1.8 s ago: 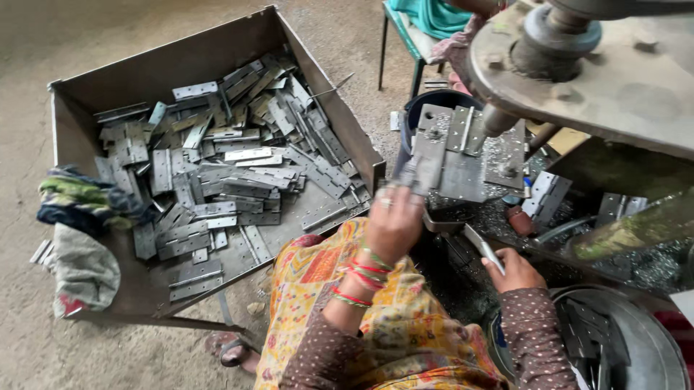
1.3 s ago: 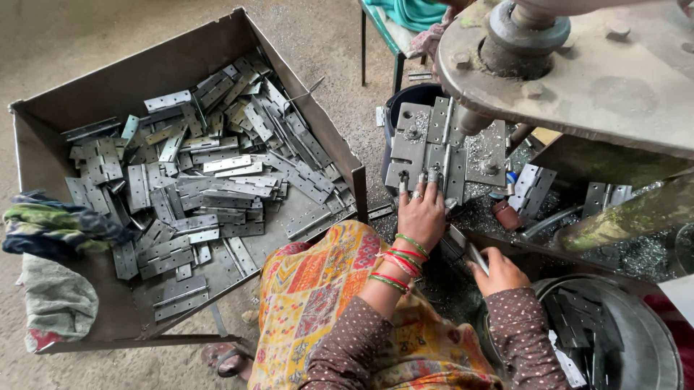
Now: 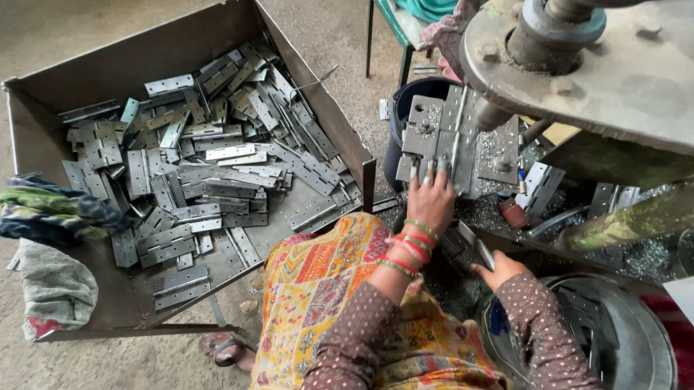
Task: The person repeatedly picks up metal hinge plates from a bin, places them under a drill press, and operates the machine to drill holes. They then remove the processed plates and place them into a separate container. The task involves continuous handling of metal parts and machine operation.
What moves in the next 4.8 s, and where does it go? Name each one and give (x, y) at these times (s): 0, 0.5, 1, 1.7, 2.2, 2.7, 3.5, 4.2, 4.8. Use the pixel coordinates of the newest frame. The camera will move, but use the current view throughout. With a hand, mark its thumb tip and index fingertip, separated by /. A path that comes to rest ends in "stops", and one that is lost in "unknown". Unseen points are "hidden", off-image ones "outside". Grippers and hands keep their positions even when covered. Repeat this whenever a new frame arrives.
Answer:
drill press lever handle: (479, 248) (467, 262) (467, 259) (476, 254) (480, 252) (475, 248) (479, 250) (467, 256) (465, 259)
steel hinge: (455, 159) (454, 154) (459, 131) (456, 127) (480, 203) (430, 151) (458, 181) (454, 155) (453, 142)
left hand: (448, 191)/(444, 185) (447, 185)/(445, 178) (448, 175)/(447, 169) (452, 165)/(447, 163) (464, 215)/(465, 206) (455, 177)/(456, 161) (453, 222)/(445, 196) (447, 188)/(443, 177) (447, 185)/(443, 175)
right hand: (473, 269)/(492, 267) (463, 278)/(481, 272) (460, 281)/(478, 274) (475, 270)/(492, 267) (494, 249)/(511, 241) (491, 255)/(506, 247) (493, 260)/(504, 252) (459, 274)/(482, 262) (458, 277)/(479, 265)

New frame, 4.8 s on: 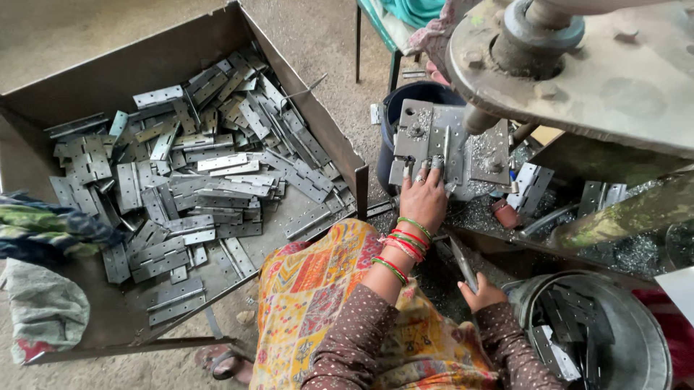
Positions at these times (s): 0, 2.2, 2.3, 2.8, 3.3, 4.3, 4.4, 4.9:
drill press lever handle: (464, 266) hidden hidden hidden hidden (475, 254) (476, 254) (464, 267)
steel hinge: (447, 152) hidden hidden hidden (449, 130) (449, 130) (449, 130) (453, 122)
steel hinge: hidden (179, 257) (183, 255) (185, 272) (213, 266) (446, 173) (446, 172) (450, 168)
left hand: (443, 194)/(438, 184) (190, 259)/(152, 263) (190, 260)/(151, 262) (189, 270)/(163, 278) (204, 267)/(183, 270) (440, 205)/(436, 196) stops

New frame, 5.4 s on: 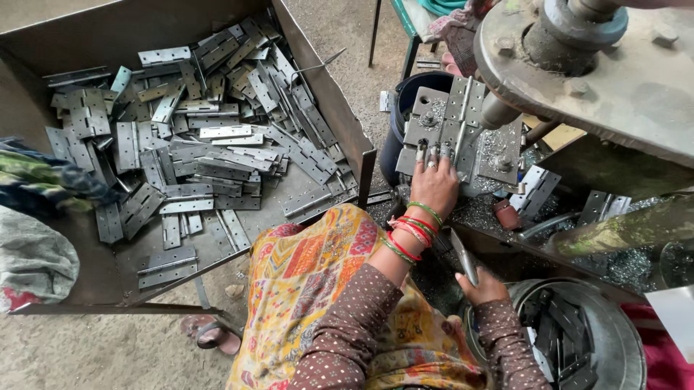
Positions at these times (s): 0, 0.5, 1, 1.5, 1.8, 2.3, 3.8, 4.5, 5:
drill press lever handle: (464, 258) (469, 241) (470, 235) (469, 238) (473, 243) (469, 237) (454, 263) hidden hidden
steel hinge: (459, 147) (458, 133) (456, 141) (454, 147) (454, 155) (453, 136) (462, 115) hidden hidden
left hand: (450, 175)/(447, 172) (448, 171)/(444, 167) (445, 174)/(442, 174) (447, 182)/(442, 175) (450, 182)/(444, 175) (448, 162)/(443, 156) (448, 150)/(447, 144) unknown
right hand: (458, 271)/(473, 270) (460, 262)/(477, 262) (462, 257)/(483, 256) (462, 260)/(483, 259) (464, 261)/(488, 263) (461, 258)/(480, 260) (450, 278)/(464, 282) unknown

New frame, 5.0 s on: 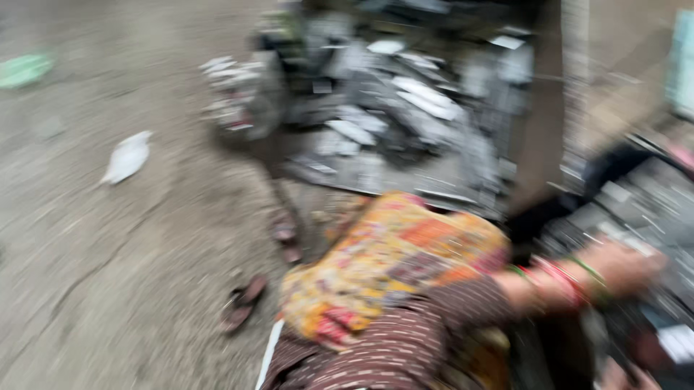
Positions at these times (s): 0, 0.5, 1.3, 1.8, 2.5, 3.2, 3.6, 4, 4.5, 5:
drill press lever handle: hidden (638, 337) (588, 347) (568, 346) (582, 345) (596, 367) (600, 352) (598, 352) (596, 352) (580, 345)
steel hinge: hidden (660, 256) (662, 253) (670, 243) (690, 233) outside stops
steel hinge: hidden hidden hidden hidden hidden hidden hidden (385, 117) (485, 150) (645, 250)
left hand: (637, 261)/(645, 241) (624, 281)/(631, 259) (620, 272)/(622, 259) (617, 273)/(618, 263) (635, 262)/(632, 258) (613, 251)/(631, 234) (409, 143)/(410, 123) (389, 129)/(393, 128) (459, 154)/(479, 131) (619, 269)/(641, 236)
right hand: (563, 325)/(580, 326) (597, 356)/(614, 359) (536, 360)/(562, 379) (526, 352)/(540, 363) (542, 351)/(563, 366) (552, 371)/outside unknown

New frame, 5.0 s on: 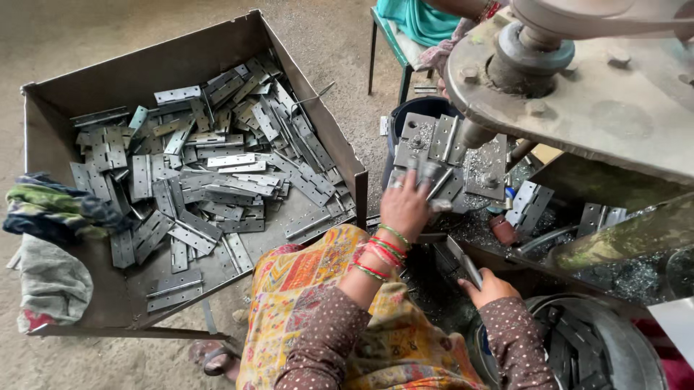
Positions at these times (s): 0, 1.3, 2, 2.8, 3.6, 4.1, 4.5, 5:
steel hinge: (438, 183) (446, 174) (447, 164) (451, 148) (450, 146) (464, 206) (414, 177) (446, 177)
left hand: (436, 206)/(430, 176) (444, 207)/(438, 188) (443, 193)/(440, 188) (440, 190)/(438, 186) (443, 187)/(439, 189) (448, 221)/(451, 211) (442, 196)/(438, 180) (447, 203)/(440, 188)
right hand: (461, 280)/(481, 278) (459, 284)/(477, 285) (454, 290)/(473, 285) (450, 296)/(465, 293) (465, 284)/(481, 281) (467, 269)/(486, 259) (466, 270)/(479, 263) (467, 275)/(481, 265)

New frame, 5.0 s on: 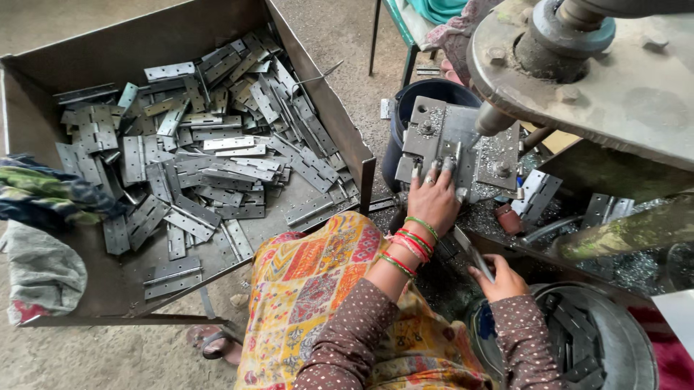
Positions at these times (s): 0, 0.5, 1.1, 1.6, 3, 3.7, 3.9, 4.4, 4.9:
drill press lever handle: (475, 256) (459, 267) (462, 266) (457, 273) (515, 260) (503, 254) (502, 249) (488, 253) (470, 254)
steel hinge: (457, 168) (453, 169) (457, 152) (462, 148) hidden (461, 128) stops
steel hinge: hidden hidden hidden hidden (230, 169) (254, 205) (252, 220) (257, 239) (426, 196)
left hand: (458, 197)/(450, 180) (453, 196)/(445, 184) (451, 190)/(448, 180) (457, 185)/(453, 177) (227, 176)/(225, 157) (235, 218)/(226, 204) (243, 238)/(215, 227) (241, 242)/(237, 232) (425, 222)/(429, 209)
right hand: (474, 270)/(489, 260) (454, 282)/(475, 273) (457, 284)/(473, 282) (453, 288)/(469, 287) (497, 277)/(512, 280) (491, 273)/(510, 281) (493, 270)/(515, 275) (481, 270)/(500, 275) (465, 275)/(486, 275)

